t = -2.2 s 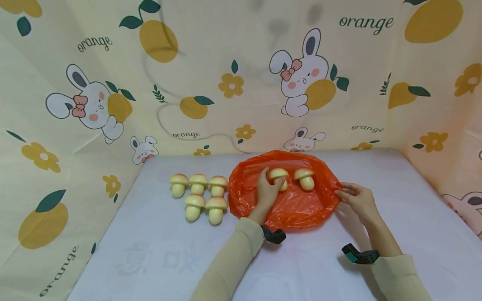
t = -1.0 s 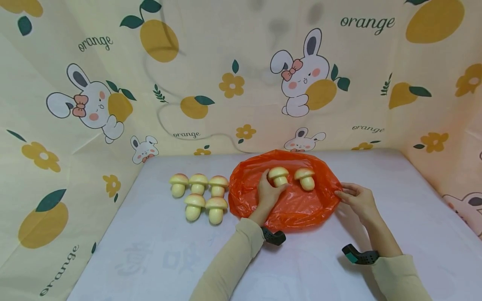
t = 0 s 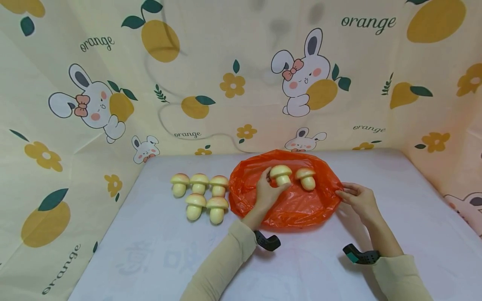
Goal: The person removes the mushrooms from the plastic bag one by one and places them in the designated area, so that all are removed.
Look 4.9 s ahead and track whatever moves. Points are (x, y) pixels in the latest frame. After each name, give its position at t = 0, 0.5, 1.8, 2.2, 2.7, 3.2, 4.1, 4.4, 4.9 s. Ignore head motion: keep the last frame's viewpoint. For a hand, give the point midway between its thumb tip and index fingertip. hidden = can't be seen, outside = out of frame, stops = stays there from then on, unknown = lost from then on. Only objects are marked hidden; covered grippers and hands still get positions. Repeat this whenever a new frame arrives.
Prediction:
cream toy mushroom with reddish cap: (282, 175) (279, 177) (273, 185) (269, 190) (263, 197) (253, 200) (228, 199) (220, 197) (207, 195)
left hand: (284, 173) (282, 175) (276, 184) (272, 189) (266, 197) (256, 200) (231, 200) (223, 199) (209, 197)

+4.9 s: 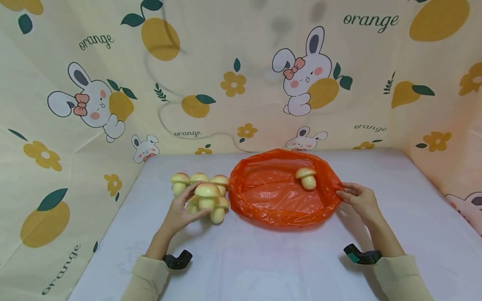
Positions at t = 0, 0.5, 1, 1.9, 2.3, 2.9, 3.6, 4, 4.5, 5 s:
cream toy mushroom with reddish cap: (207, 195) (193, 193) (180, 193) (173, 197) (173, 201) stops
left hand: (210, 197) (195, 195) (183, 194) (176, 197) (176, 200) (177, 202) (177, 200) (177, 195) (189, 188) (215, 190)

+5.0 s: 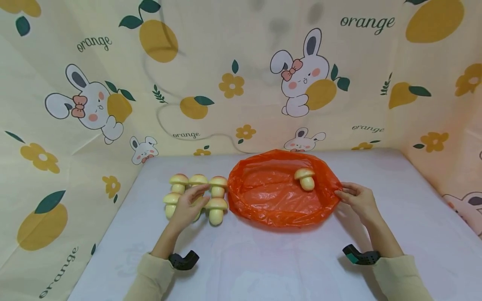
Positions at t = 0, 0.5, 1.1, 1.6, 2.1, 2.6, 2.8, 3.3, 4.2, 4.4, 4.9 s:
cream toy mushroom with reddish cap: (305, 178) (305, 178) (305, 178) (305, 178) (305, 178) (305, 178) (305, 178) (305, 178) (303, 178) (299, 181) (296, 183)
left hand: (214, 192) (234, 191) (259, 197) (275, 201) (285, 200) (295, 199) (299, 196) (309, 188) (307, 185) (301, 185) (303, 182)

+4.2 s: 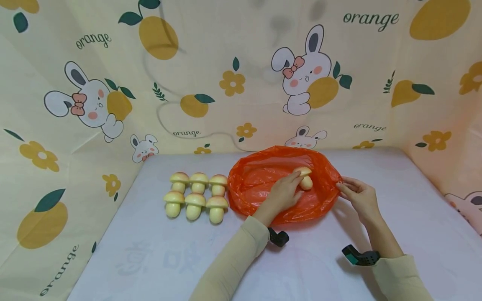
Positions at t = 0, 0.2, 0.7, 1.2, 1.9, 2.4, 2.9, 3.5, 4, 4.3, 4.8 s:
cream toy mushroom with reddish cap: (304, 177) (300, 179) (297, 182) (293, 183) (291, 184) (291, 184) (292, 185) (290, 191) (284, 194) (277, 197) (269, 202)
left hand: (308, 184) (302, 184) (304, 181) (299, 177) (294, 177) (294, 176) (295, 178) (295, 181) (289, 185) (281, 188) (274, 194)

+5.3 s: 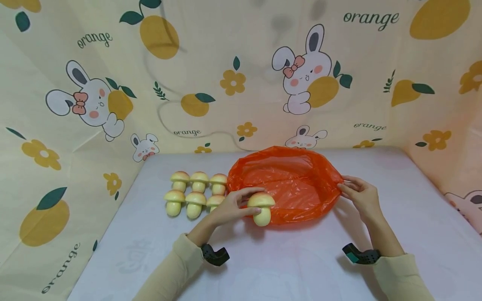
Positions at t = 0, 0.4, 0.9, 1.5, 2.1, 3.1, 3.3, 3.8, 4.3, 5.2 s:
cream toy mushroom with reddish cap: (261, 207) (248, 209) (237, 216) (225, 223) (216, 237) (210, 234) stops
left hand: (268, 199) (255, 202) (244, 209) (232, 216) (224, 231) (217, 230) (217, 229) (217, 229) (218, 228) (222, 227)

